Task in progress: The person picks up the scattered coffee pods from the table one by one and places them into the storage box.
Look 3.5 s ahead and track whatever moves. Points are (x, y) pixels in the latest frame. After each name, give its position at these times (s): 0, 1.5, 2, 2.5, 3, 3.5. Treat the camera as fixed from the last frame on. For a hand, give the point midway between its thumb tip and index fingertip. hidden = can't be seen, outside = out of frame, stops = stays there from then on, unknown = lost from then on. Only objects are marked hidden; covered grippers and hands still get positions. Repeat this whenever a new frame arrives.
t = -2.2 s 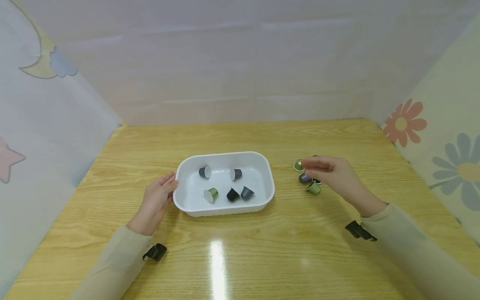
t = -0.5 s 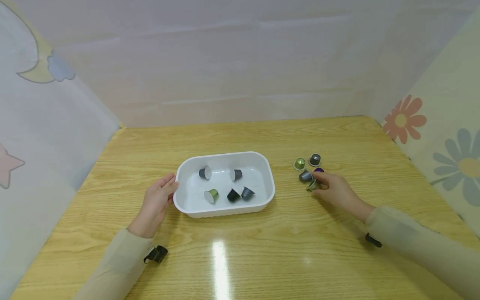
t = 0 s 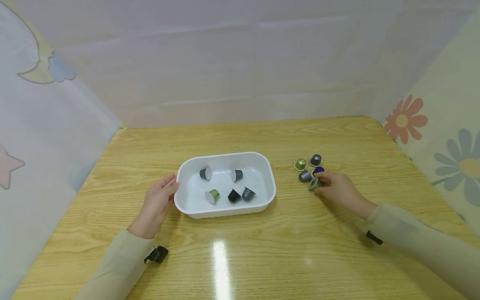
green coffee pod: (314, 184) (302, 170) (293, 167) (280, 168) (268, 169) (257, 173)
right hand: (320, 184) (308, 169) (300, 166) (285, 169) (275, 169) (262, 174)

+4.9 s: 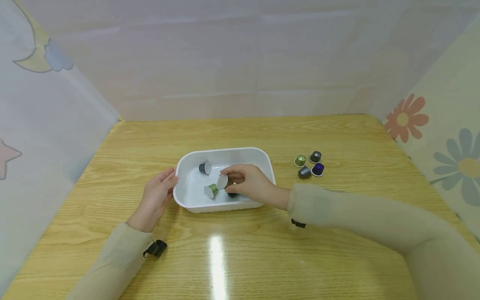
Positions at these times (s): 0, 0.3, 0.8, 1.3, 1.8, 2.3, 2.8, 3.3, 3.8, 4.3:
green coffee pod: (223, 181) (218, 183) (210, 182) (203, 186) (202, 200) stops
right hand: (228, 183) (222, 185) (214, 182) (206, 186) (210, 190) (236, 180) (264, 176) (286, 174) (305, 169) (310, 171)

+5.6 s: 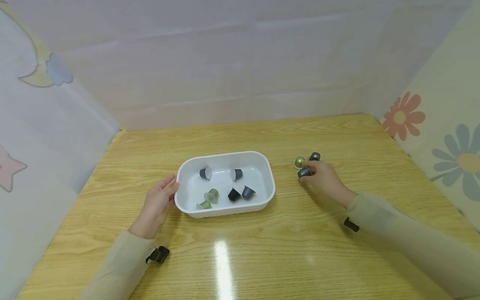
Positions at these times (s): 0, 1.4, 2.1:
gray coffee pod: (305, 172) (284, 163) (263, 165)
right hand: (308, 172) (287, 162) (267, 164)

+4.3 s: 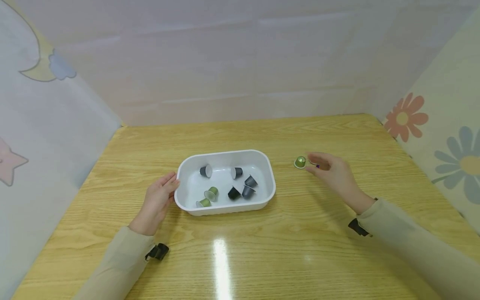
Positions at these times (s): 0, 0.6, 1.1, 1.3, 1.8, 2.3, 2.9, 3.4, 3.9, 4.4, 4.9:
purple coffee pod: (317, 167) (317, 167) (317, 167) (319, 169) (319, 169) (320, 167) (317, 163) (308, 160) (300, 158) (291, 158) (280, 157)
right hand: (313, 162) (326, 164) (326, 164) (324, 166) (324, 168) (325, 164) (323, 161) (314, 157) (306, 154) (297, 154) (286, 153)

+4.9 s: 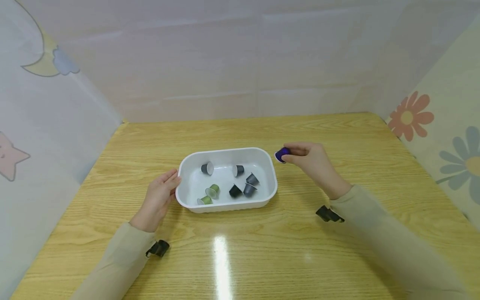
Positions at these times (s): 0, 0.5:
purple coffee pod: (283, 155) (270, 156)
right hand: (289, 151) (275, 153)

